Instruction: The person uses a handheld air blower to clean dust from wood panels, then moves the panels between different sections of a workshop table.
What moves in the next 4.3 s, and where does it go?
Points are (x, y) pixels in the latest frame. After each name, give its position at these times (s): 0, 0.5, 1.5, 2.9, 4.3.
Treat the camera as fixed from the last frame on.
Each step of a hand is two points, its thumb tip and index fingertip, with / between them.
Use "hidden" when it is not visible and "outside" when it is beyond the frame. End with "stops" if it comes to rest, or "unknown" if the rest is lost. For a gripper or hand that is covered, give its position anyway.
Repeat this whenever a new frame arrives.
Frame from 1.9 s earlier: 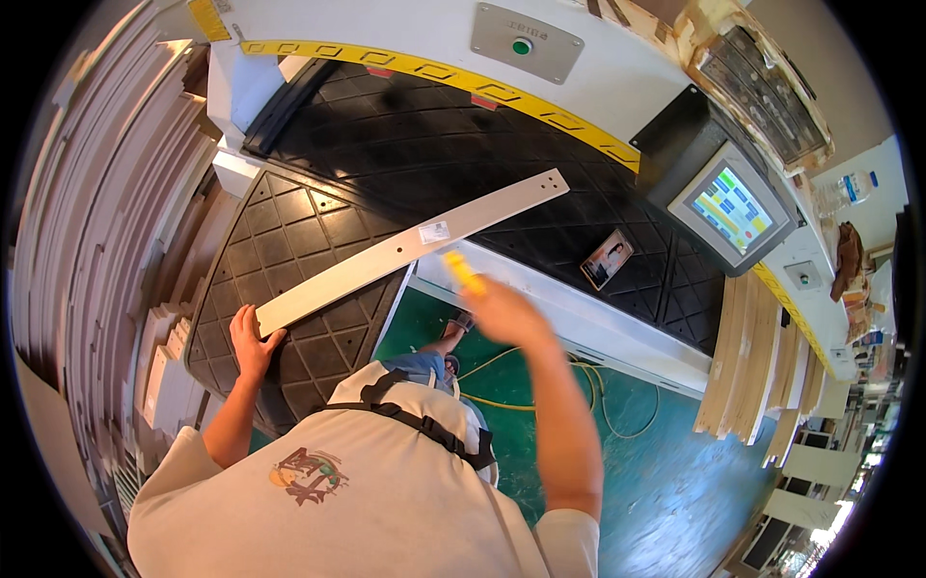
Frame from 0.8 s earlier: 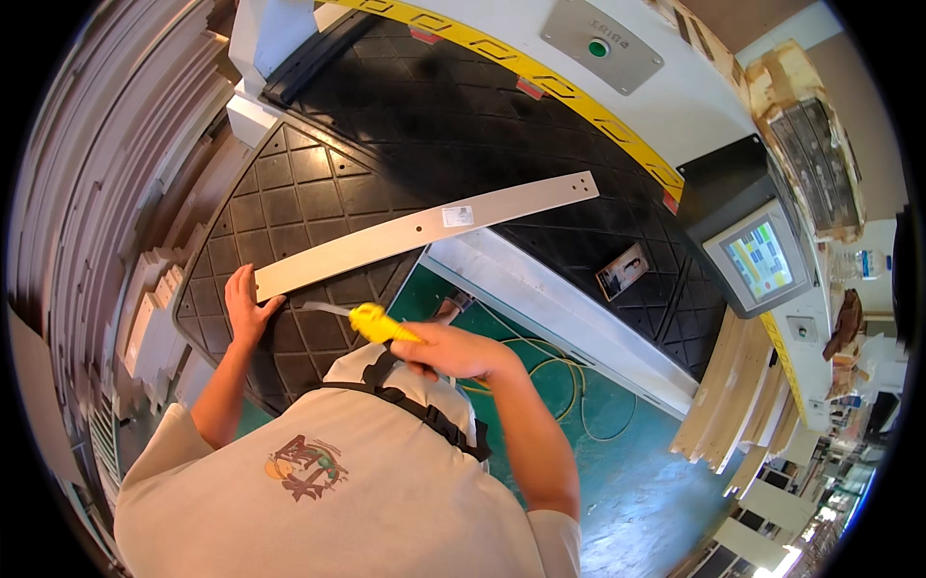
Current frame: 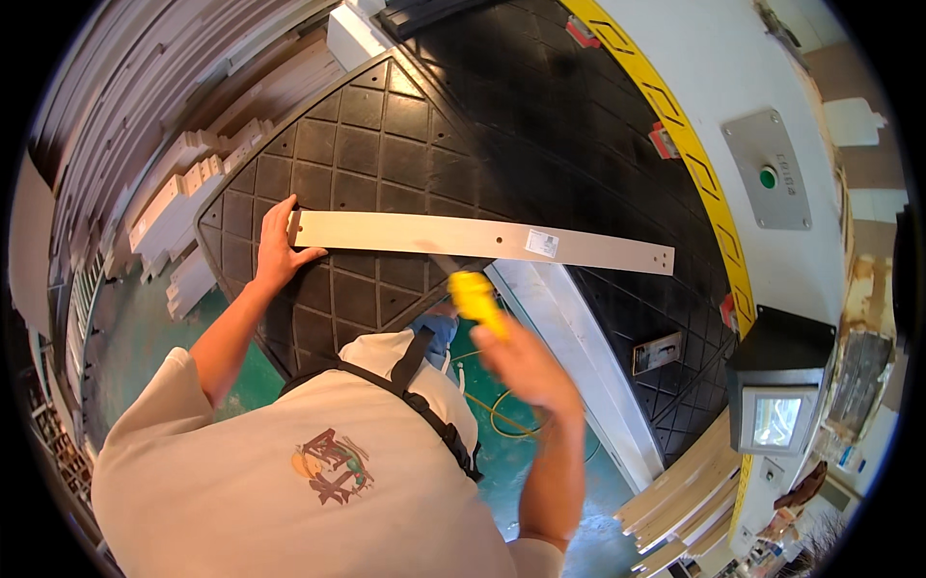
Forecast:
yellow air blow gun: (473, 298) (564, 266) outside outside (612, 561)
narrow drilled wood slat: (495, 238) (504, 248) (635, 566) (608, 534) (690, 495)
left hand: (321, 249)/(295, 195) (319, 254)/(306, 213) (609, 559)/(620, 550) (572, 564)/(564, 563) (719, 455)/(720, 443)
right hand: (479, 328)/(481, 331) (543, 271)/(534, 275) outside/(613, 574) outside (618, 553)/(617, 550)

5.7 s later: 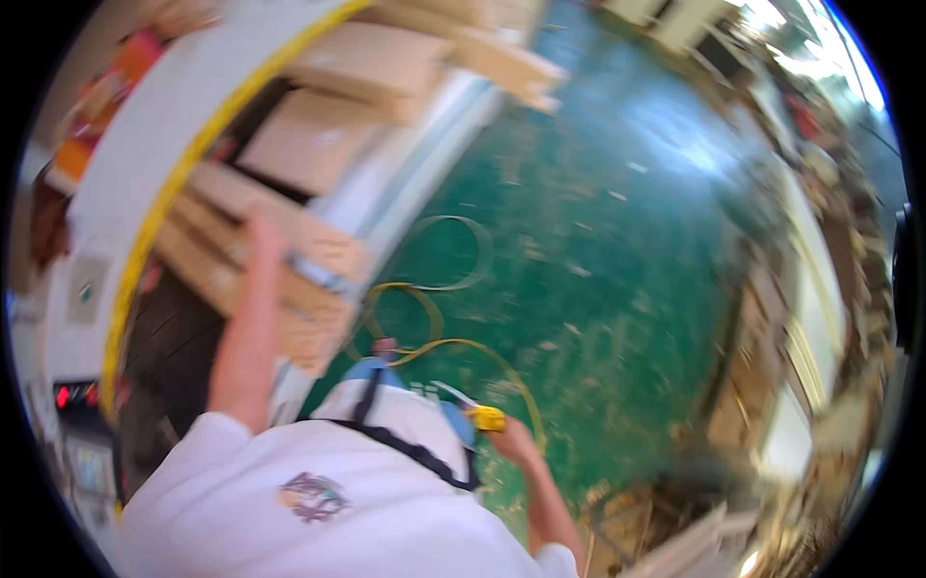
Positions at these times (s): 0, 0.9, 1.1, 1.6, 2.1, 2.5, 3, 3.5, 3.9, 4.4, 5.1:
yellow air blow gun: (486, 419) (470, 556) (415, 555) outside outside outside outside outside outside outside outside
left hand: (256, 198)/(261, 202) (558, 383)/(556, 379) (559, 365)/(558, 361) (633, 549)/(629, 546) outside/(602, 575) outside outside outside outside outside outside
right hand: (483, 429)/(487, 418) (478, 553)/(481, 557) (422, 553)/(420, 556) outside outside outside outside outside outside outside outside

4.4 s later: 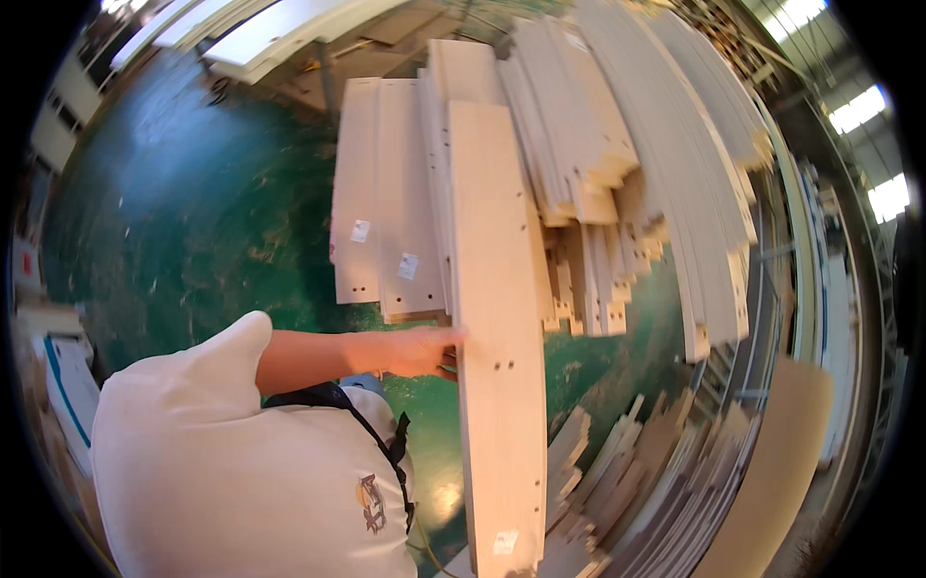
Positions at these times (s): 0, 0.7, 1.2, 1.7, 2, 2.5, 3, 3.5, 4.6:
yellow air blow gun: (410, 523) outside (201, 466) (346, 564) outside outside outside outside outside
wide drilled wood panel: (499, 347) (429, 552) outside outside outside outside outside outside outside
stack of wide wood panels: (492, 351) (420, 528) (377, 570) outside outside outside outside outside outside
left hand: (469, 329)/(483, 349) (486, 530)/(485, 521) outside outside outside outside outside outside outside
right hand: (507, 553)/(510, 546) outside (239, 481)/(236, 470) outside/(357, 559) outside outside outside outside outside

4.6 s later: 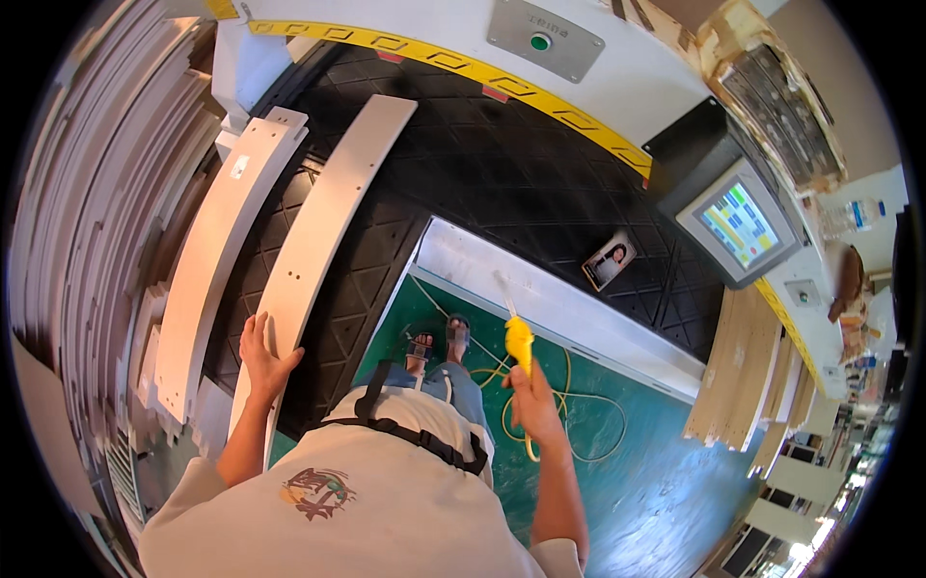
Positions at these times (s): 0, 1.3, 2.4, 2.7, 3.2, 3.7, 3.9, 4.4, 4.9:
yellow air blow gun: (519, 341) (436, 253) (290, 452) (316, 433) (392, 343) (416, 264) (370, 300) (351, 357) (348, 255)
wide drilled wood panel: (304, 260) (319, 322) (300, 353) (304, 345) (321, 330) (325, 324) (325, 324) (304, 331) (288, 334)
left hand: (297, 351)/(263, 311) (348, 337)/(300, 310) (287, 464)/(243, 452) (292, 462)/(249, 442) (301, 436)/(261, 406) (294, 436)/(261, 406) (293, 436)/(261, 406) (273, 440)/(258, 408) (290, 374)/(257, 362)
right hand: (515, 365)/(514, 358) (448, 260)/(440, 251) (302, 458)/(287, 436) (328, 442)/(312, 417) (407, 342)/(403, 318) (428, 278)/(428, 264) (384, 316)/(383, 296) (364, 369)/(363, 345) (362, 285)/(360, 264)

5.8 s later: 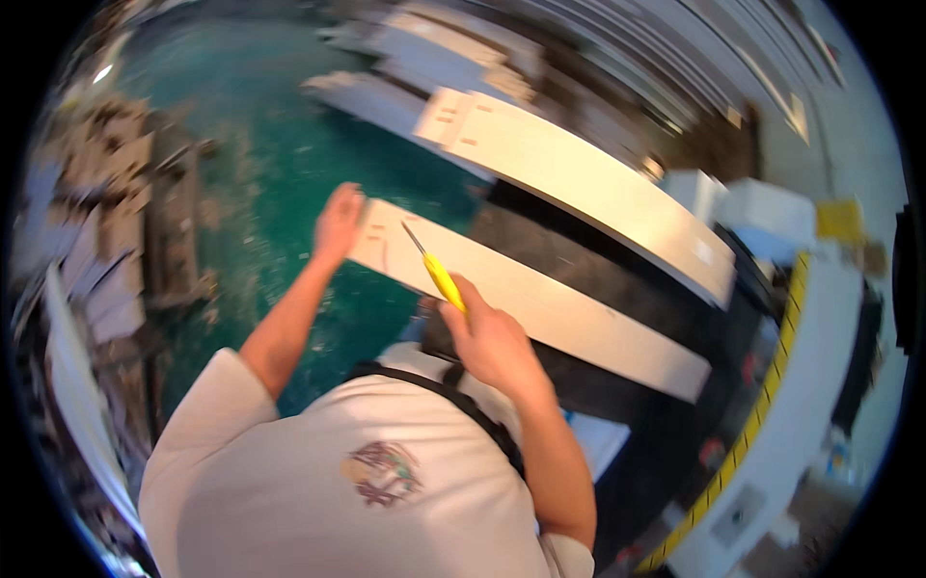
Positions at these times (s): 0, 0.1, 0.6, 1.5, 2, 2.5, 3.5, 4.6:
yellow air blow gun: (441, 279) (474, 305) (703, 419) (470, 361) (478, 400) (520, 423) (527, 423) (529, 432)
wide drilled wood panel: (535, 303) (544, 308) (559, 314) (591, 313) (605, 316) (629, 318) (649, 311) (650, 311)
left hand: (357, 196)/(353, 186) (371, 199)/(363, 185) (384, 216)/(370, 179) (413, 266)/(446, 212) (427, 270)/(460, 220) (469, 277)/(507, 240) (522, 284)/(557, 256) (521, 279)/(556, 255)
right hand: (450, 313)/(458, 285) (488, 331)/(490, 311) (698, 425)/(692, 420) (478, 385)/(482, 363) (482, 424)/(476, 405) (489, 440)/(500, 411) (505, 442)/(513, 415) (508, 446)/(516, 424)

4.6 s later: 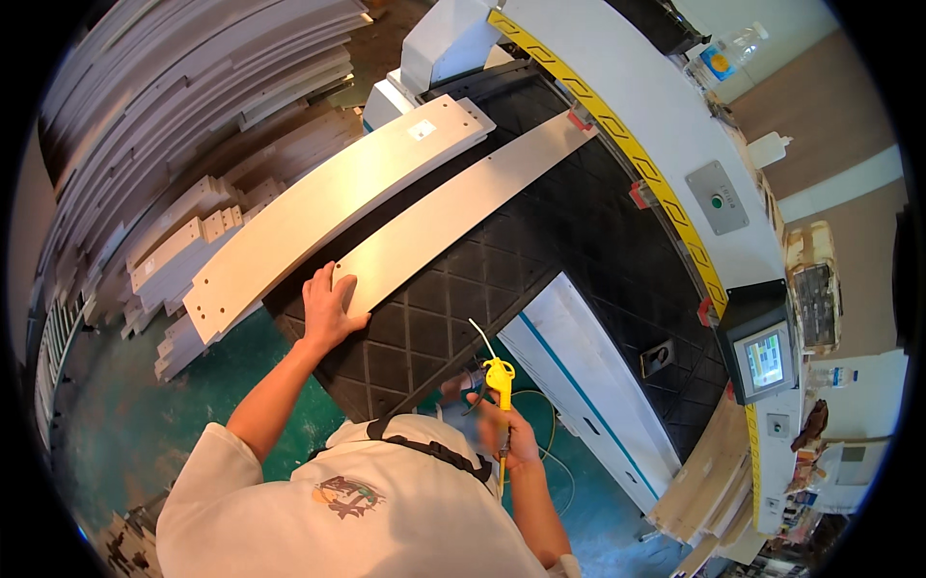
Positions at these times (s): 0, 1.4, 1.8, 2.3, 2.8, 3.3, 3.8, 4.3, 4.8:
yellow air blow gun: (499, 379) (544, 350) (678, 296) (718, 252) (670, 243) (607, 284) (656, 495) (623, 486) (573, 493)
wide drilled wood panel: (453, 210) (447, 203) (450, 203) (459, 198) (453, 198) (459, 199) (458, 189) (449, 178) (520, 172)
left hand: (361, 315)/(352, 277) (355, 305)/(347, 266) (356, 305)/(347, 266) (355, 305)/(346, 267) (356, 303)/(346, 266) (356, 294)/(344, 254) (370, 269)/(352, 233) (372, 264)/(349, 233) (499, 262)/(487, 238)
right hand: (498, 405)/(487, 385) (541, 389)/(529, 355) (650, 320)/(659, 296) (689, 262)/(700, 243) (642, 260)/(649, 247) (590, 296)/(586, 300) (634, 496)/(625, 498) (609, 501)/(606, 496) (564, 509)/(559, 502)

